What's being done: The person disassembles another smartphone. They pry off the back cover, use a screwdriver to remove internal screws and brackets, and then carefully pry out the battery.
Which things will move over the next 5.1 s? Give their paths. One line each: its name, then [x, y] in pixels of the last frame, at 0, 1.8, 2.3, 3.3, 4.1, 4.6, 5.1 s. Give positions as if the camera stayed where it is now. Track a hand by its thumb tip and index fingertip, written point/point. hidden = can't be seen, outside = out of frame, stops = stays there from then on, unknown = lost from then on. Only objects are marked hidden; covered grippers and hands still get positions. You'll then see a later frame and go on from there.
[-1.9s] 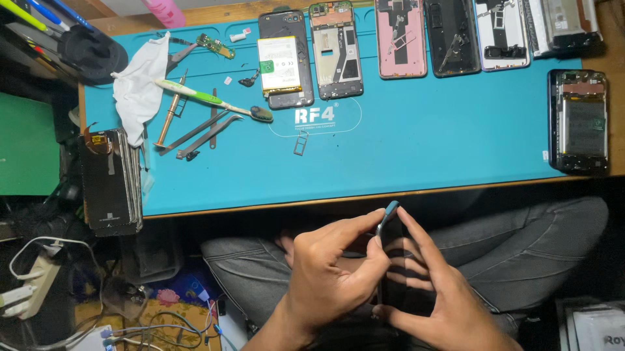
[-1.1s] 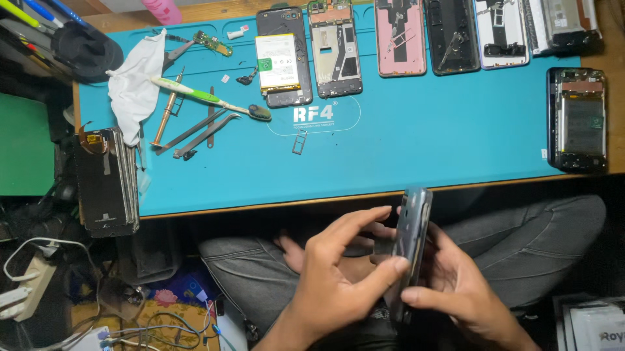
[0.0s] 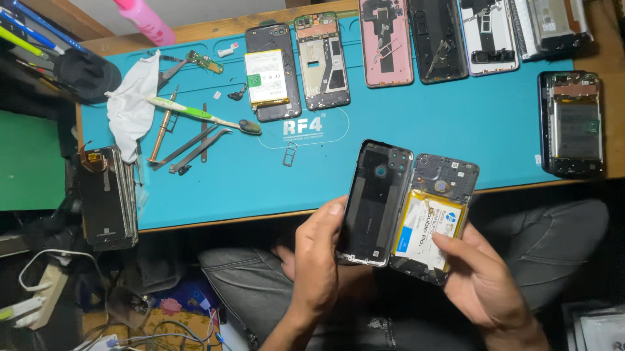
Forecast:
black smartphone body: [434, 218] [433, 249] [389, 275] [425, 125] [420, 143] [404, 144] [391, 160]
dark phone back cover with fingerprint hole: [375, 203] [359, 182] stops
black SIM card tray: [289, 156] [289, 156] [289, 156] [303, 157] [221, 137] [169, 124] [169, 124]
gold precision screwdriver: [163, 129] [163, 129] [163, 129] [163, 129] [172, 119] [146, 155] [380, 179]
black plastic motherboard bracket: [445, 176] [440, 203] [393, 228] [423, 76] [416, 100] [398, 103] [390, 118]
white battery with yellow edges and blue label: [429, 230] [432, 258] [386, 287] [425, 139] [420, 153] [404, 156] [390, 172]
left hand: [338, 205]/[362, 195] outside [312, 306]/[318, 294] [295, 163]/[295, 168] [168, 126]/[164, 108] [148, 163]/[143, 130] [395, 178]/[398, 163]
right hand: [439, 237]/[423, 202] [435, 249]/[418, 216] [389, 283]/[391, 244] [423, 118]/[420, 81] [418, 143]/[418, 104] [408, 146]/[396, 110] [404, 160]/[384, 122]

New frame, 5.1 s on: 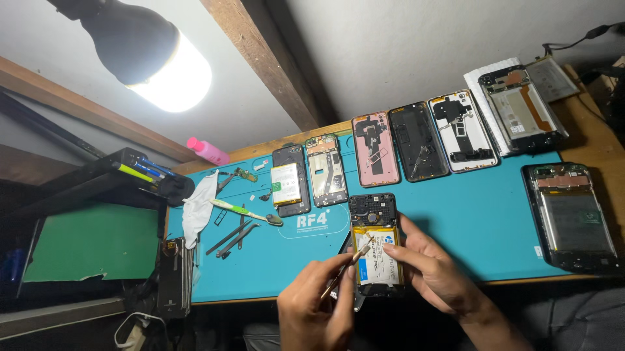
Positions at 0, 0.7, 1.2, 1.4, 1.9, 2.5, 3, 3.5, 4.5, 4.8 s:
black smartphone body: [377, 246] [377, 271] [378, 276] [378, 272] [398, 285] [404, 330] [377, 334] [375, 335] [394, 344] [392, 345]
gold precision screwdriver: [349, 266] [344, 257] [333, 258] [332, 259] [332, 274] [323, 300] [277, 260] [270, 252] [266, 256] [266, 256]
black plastic motherboard bracket: [373, 211] [361, 233] [361, 238] [364, 240] [382, 249] [396, 286] [371, 290] [369, 291] [357, 303] [340, 305]
white battery with yellow edges and blue label: [377, 256] [379, 282] [381, 284] [382, 284] [401, 298] [407, 344] [378, 347] [376, 348] outside outside
left hand: [351, 268]/[353, 256] [336, 272]/[340, 260] [322, 275]/[328, 264] [322, 277]/[328, 266] [326, 284]/[335, 274] [333, 300]/[335, 290] [275, 269]/[274, 253] [269, 256]/[272, 243] [345, 307]/[335, 298] [348, 317]/[337, 313]
right hand: [385, 247]/[372, 212] [383, 270]/[355, 235] [383, 270]/[359, 229] [386, 272]/[362, 234] [391, 285]/[380, 249] [400, 328]/[404, 279] [371, 335]/[382, 280] [370, 337]/[381, 280] [383, 338]/[388, 287] [383, 338]/[384, 289]

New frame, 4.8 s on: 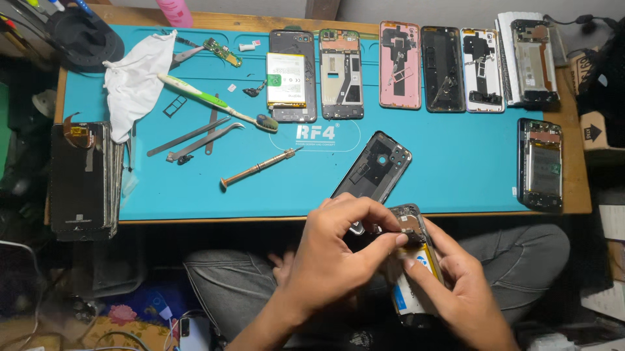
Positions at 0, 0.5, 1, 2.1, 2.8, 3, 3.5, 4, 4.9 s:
black smartphone body: [412, 268] [413, 268] [418, 273] [423, 272] [409, 272] [406, 274] [406, 278] [421, 239] [416, 258]
black plastic motherboard bracket: [393, 226] [406, 232] [357, 187] [361, 191] stops
white battery with yellow edges and blue label: [414, 281] [416, 283] [421, 285] [425, 284] [415, 287] [413, 289] [409, 295] [417, 251] [415, 269]
left hand: [404, 238]/[396, 234] [385, 225]/[390, 218] [341, 189]/[340, 180] [373, 226]/[372, 215] [409, 254]/[408, 245] [410, 253]/[410, 245] [403, 261]/[400, 260] [411, 280]/[393, 242] [418, 261]/[411, 234]
right hand: [406, 262]/[402, 216] [412, 266]/[404, 220] [419, 267]/[414, 217] [428, 267]/[416, 222] [420, 270]/[409, 224] [416, 272]/[404, 227] [409, 279]/[396, 233] [469, 221]/[414, 201] [453, 236]/[404, 221]

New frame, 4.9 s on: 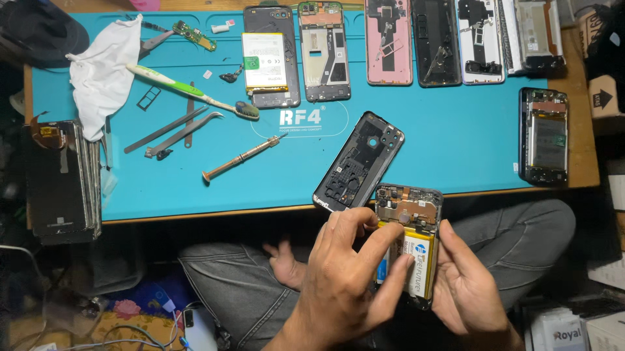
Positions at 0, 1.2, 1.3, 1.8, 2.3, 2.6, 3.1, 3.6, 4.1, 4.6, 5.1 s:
black smartphone body: [407, 247] [422, 209] [420, 198] [413, 165] [413, 158] [419, 158] [419, 158] [419, 158] [419, 158] [414, 162] [384, 201]
white battery with yellow edges and blue label: [404, 260] [353, 210] [349, 205] [342, 185] [342, 182] [357, 184] outside [551, 4] [574, 0] stops
left hand: [406, 253]/[397, 225] [365, 230]/[338, 194] [363, 223]/[335, 186] [347, 197]/[316, 168] [338, 194]/[313, 164] [335, 193]/[325, 167] [295, 176]/[286, 165] unknown
right hand: [445, 223]/[393, 209] [465, 179]/[403, 173] [445, 180]/[413, 159] [416, 154]/[431, 113] [413, 150]/[438, 109] [373, 194]/[366, 183] outside [571, 7]/outside [455, 109]/[477, 73] [398, 179]/[431, 126] [406, 205]/[404, 163]

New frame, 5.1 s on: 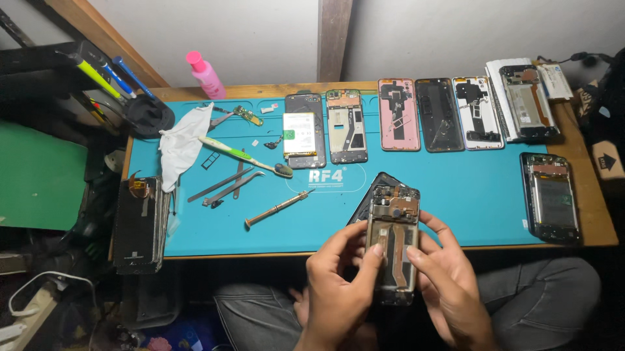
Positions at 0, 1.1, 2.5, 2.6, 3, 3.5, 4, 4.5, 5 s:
black smartphone body: [394, 245] [411, 267] [438, 276] [428, 279] [411, 297] [407, 305] [425, 289] [436, 291] [439, 291]
tiny camera module: hidden hidden hidden hidden [387, 247] [383, 253] [382, 274] [397, 296] [396, 293]
left hand: [380, 248]/[373, 226] [418, 266]/[418, 259] [367, 245]/[365, 248] [374, 250]/[374, 253] [383, 255]/[385, 246] [375, 257]/[377, 254] [387, 279]/[381, 270] [398, 298]/[387, 276] [397, 299]/[390, 282]
right hand: [414, 249]/[412, 213] [441, 249]/[388, 236] [472, 248]/[418, 233] [461, 250]/[407, 240] [439, 265]/[397, 261] [432, 274]/[384, 275] [415, 286]/[395, 248] [409, 300]/[402, 252] [406, 296]/[405, 252]

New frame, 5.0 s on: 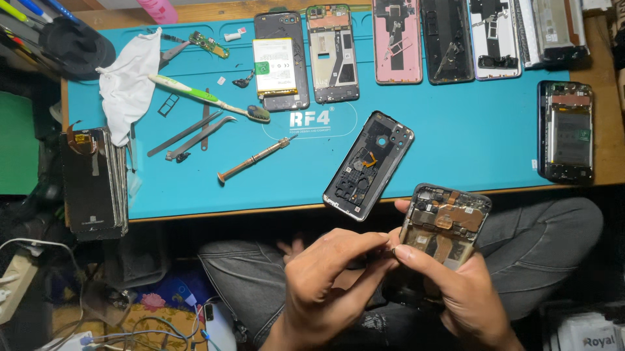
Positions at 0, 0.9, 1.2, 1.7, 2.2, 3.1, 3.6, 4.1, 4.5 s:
black smartphone body: [439, 244] [443, 247] [444, 247] [441, 250] [442, 248] [409, 263] [404, 265] [403, 268] [409, 270]
tiny camera module: [391, 249] [387, 251] [386, 252] [385, 252] [384, 250] [370, 225] [373, 222] [377, 227] hidden
left hand: [393, 258]/[385, 240] [386, 252]/[384, 247] [385, 252]/[383, 248] [387, 254]/[382, 254] [384, 251]/[382, 246] [370, 230]/[365, 219] [369, 230]/[368, 218] [375, 240]/[372, 226] [380, 252]/[381, 237]
right hand: [402, 250]/[401, 202] [404, 251]/[407, 203] [404, 252]/[407, 203] [396, 255]/[403, 206] [397, 252]/[401, 204] [424, 229]/[395, 214] [415, 236]/[389, 221] [406, 239]/[393, 233] [398, 243]/[404, 249]

